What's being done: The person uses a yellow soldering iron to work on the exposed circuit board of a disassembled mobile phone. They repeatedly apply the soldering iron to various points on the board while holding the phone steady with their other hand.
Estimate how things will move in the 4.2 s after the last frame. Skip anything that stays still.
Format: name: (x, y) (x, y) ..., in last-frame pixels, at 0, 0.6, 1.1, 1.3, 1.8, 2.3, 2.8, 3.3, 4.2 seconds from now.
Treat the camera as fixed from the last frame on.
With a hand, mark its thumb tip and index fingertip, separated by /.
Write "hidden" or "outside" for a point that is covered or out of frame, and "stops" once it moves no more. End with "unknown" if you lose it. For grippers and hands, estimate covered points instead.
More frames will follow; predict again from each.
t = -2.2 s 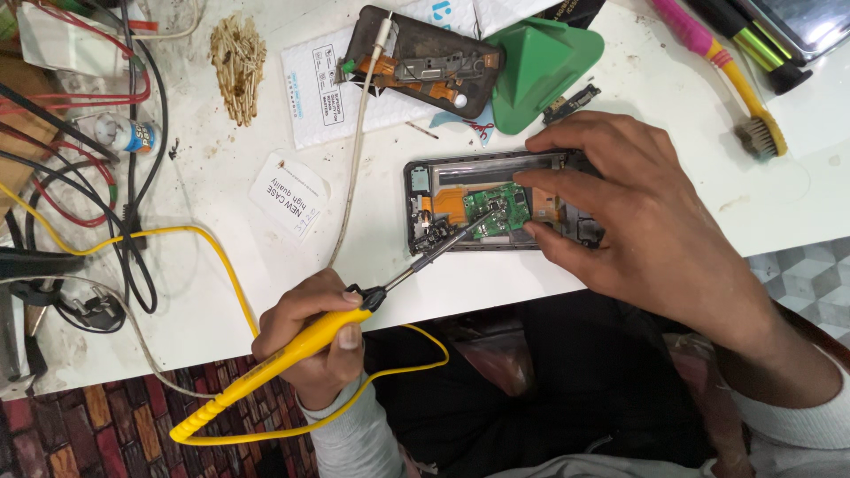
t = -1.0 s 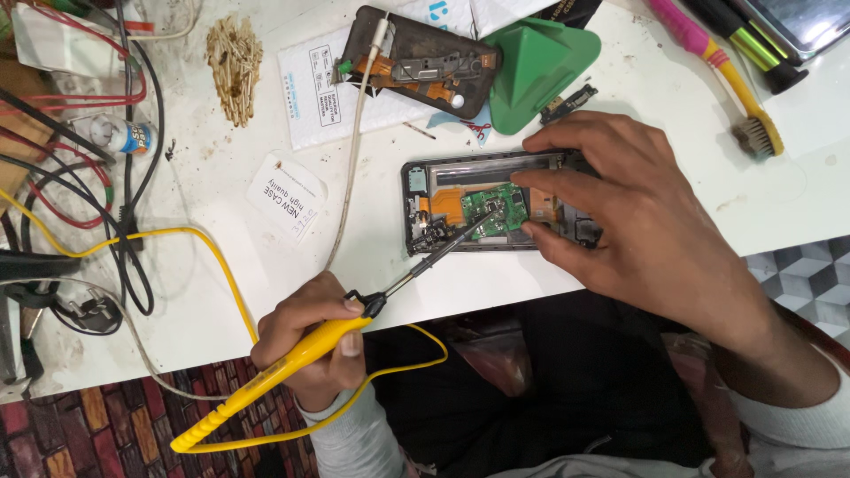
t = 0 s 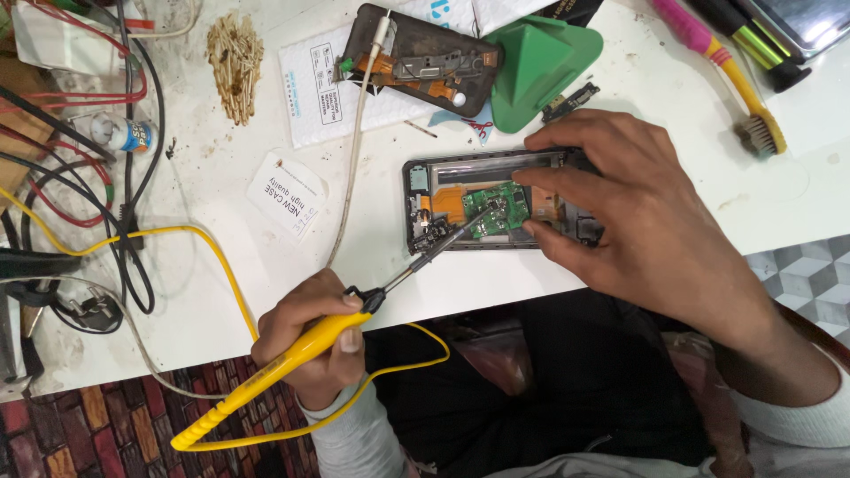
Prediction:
yellow soldering iron: (325, 333) (326, 335) (330, 340) (333, 343) stops

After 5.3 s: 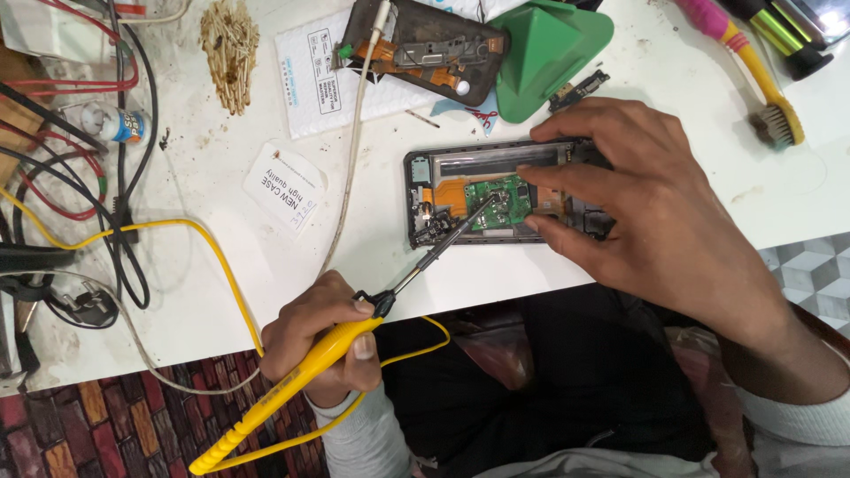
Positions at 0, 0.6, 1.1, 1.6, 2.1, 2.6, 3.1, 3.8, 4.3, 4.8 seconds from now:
yellow soldering iron: (337, 341) (345, 348) (342, 348) (345, 344) (345, 342) (340, 343) (340, 341) (341, 341) (341, 339) (321, 347)
left hand: (359, 317)/(357, 299) (368, 324)/(363, 308) (364, 321)/(359, 305) (367, 321)/(361, 301) (367, 321)/(363, 301) (361, 321)/(356, 298) (360, 317)/(356, 297) (359, 315)/(358, 296) (358, 313)/(358, 295) (341, 333)/(335, 308)

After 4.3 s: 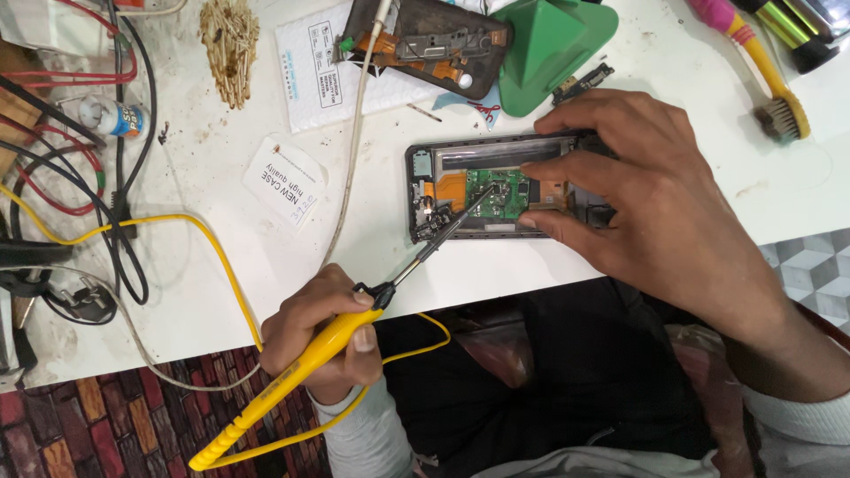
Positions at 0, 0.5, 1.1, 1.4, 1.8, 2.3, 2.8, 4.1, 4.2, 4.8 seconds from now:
yellow soldering iron: (337, 333) (316, 341) (300, 345) (307, 342) (331, 331) (341, 325) stops
left hand: (354, 306)/(355, 289) (337, 327)/(331, 302) (324, 330)/(319, 306) (332, 326)/(325, 302) (357, 304)/(352, 285) (370, 304)/(358, 278) stops
right hand: (533, 233)/(538, 181) (533, 230)/(535, 178) (538, 224)/(529, 166) (534, 222)/(525, 164) (528, 229)/(524, 168) (540, 223)/(540, 171) stops

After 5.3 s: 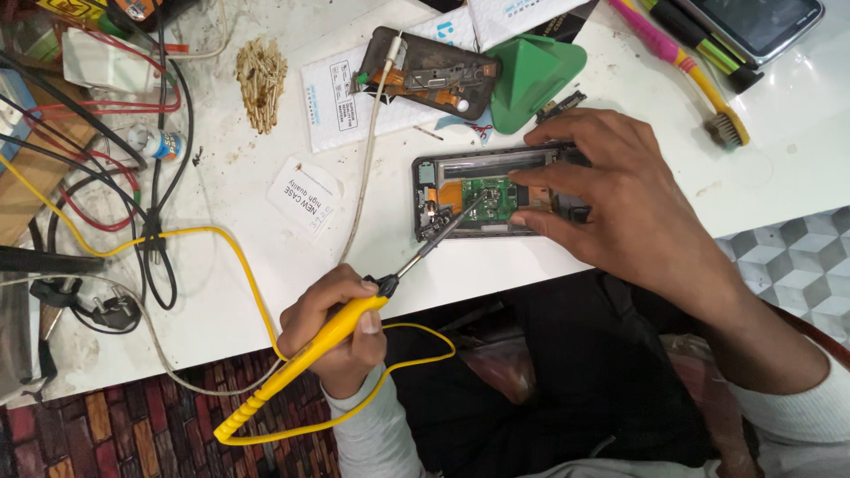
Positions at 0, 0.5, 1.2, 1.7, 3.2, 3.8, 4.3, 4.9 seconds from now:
yellow soldering iron: (345, 319) (347, 317) (335, 305) (331, 335) (322, 292) (342, 319) (348, 317) (350, 317)
small green circuit board: (489, 199) (489, 200) (503, 212) (506, 231) (515, 195) (512, 200) stops
left hand: (369, 300)/(362, 281) (372, 295)/(362, 278) (358, 289)/(356, 271) (358, 320)/(358, 293) (350, 273)/(343, 251) (370, 301)/(355, 277) (381, 298)/(364, 277) (384, 297)/(369, 278)
right hand: (524, 227)/(520, 183) (522, 228)/(520, 183) (533, 236)/(532, 194) (542, 252)/(539, 210) (543, 223)/(545, 168) (539, 232)/(541, 179) stops

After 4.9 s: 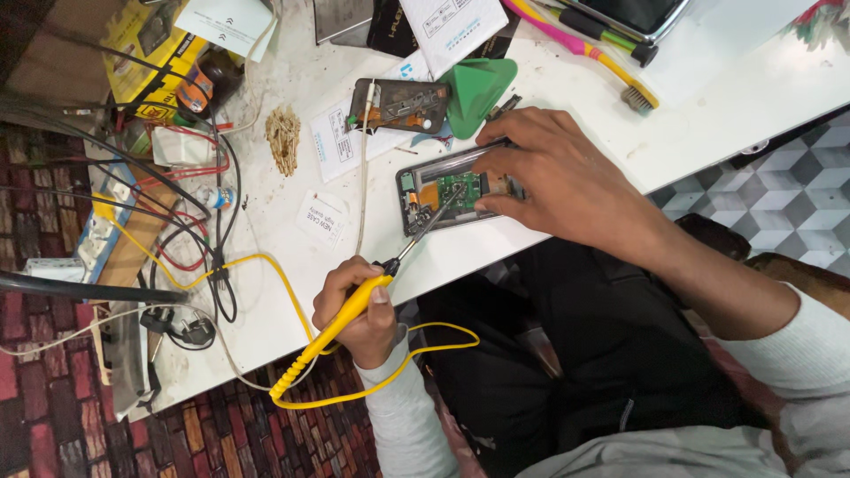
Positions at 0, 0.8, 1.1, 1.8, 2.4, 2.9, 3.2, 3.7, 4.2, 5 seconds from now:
yellow soldering iron: (359, 299) (361, 297) (363, 295) (363, 294) (361, 295) (365, 292) (358, 293) (360, 284) (366, 281) (355, 286)
left hand: (381, 280)/(371, 270) (381, 279)/(373, 270) (382, 279)/(374, 266) (383, 279)/(375, 265) (380, 277)/(373, 262) (384, 277)/(376, 261) (375, 271)/(369, 258) (377, 270)/(370, 255) (378, 264)/(373, 252) (371, 267)/(368, 258)
right hand: (486, 213)/(479, 173) (480, 211)/(475, 172) (478, 208)/(474, 172) (478, 210)/(471, 171) (479, 213)/(472, 171) (477, 212)/(471, 170) (480, 207)/(476, 170) (475, 203)/(471, 165) (475, 204)/(473, 165) (476, 198)/(478, 154)

